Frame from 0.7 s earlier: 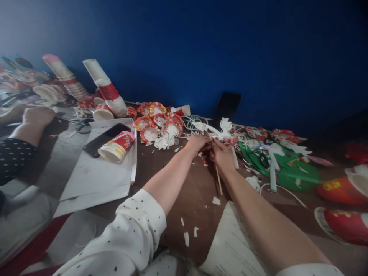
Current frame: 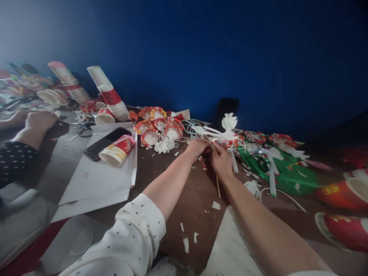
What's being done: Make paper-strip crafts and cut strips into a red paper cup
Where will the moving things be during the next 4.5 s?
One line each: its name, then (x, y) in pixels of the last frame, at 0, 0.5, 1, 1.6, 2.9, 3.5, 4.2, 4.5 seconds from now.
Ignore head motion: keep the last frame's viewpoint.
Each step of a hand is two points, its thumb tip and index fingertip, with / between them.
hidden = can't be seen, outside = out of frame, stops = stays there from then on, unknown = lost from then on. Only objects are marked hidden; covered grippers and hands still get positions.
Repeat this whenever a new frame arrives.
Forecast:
red and white paper flower craft on a wooden stick: (223, 135) (222, 137) (221, 134) (214, 136) (210, 138) (210, 140) (209, 139) (207, 141)

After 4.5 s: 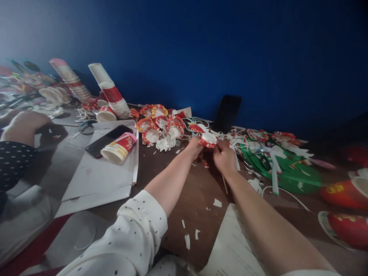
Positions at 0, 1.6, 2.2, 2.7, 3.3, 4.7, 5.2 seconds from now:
red and white paper flower craft on a wooden stick: (209, 139) (212, 137) (211, 137) (209, 137) (211, 137) (219, 137) (223, 136)
right hand: (214, 145)/(209, 144) (212, 147)/(214, 142) (212, 146)/(215, 143) (212, 145)/(213, 142) (212, 143)/(211, 140) (219, 145)/(223, 143) (222, 145)/(223, 137)

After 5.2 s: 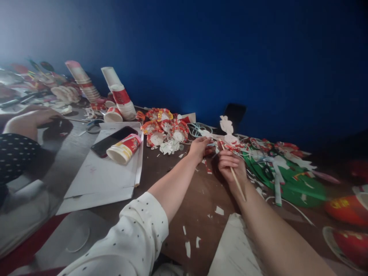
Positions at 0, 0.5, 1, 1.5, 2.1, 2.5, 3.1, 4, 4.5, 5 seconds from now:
left hand: (211, 137)/(211, 139) (213, 144)/(212, 144) (210, 142)/(210, 143) (215, 145)/(216, 145) (212, 142)/(213, 144) (213, 143)/(215, 143) stops

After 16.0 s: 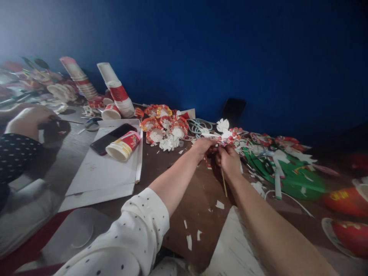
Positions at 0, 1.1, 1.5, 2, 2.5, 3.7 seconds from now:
left hand: (218, 142)/(218, 142) (223, 139)/(219, 143) (210, 133)/(209, 135) (205, 135)/(205, 134) (213, 140)/(212, 140) (214, 141)/(215, 142)
right hand: (217, 145)/(219, 148) (220, 145)/(222, 144) (222, 144)/(225, 143) (214, 149)/(215, 149) (215, 145)/(216, 142) (215, 145)/(216, 141)

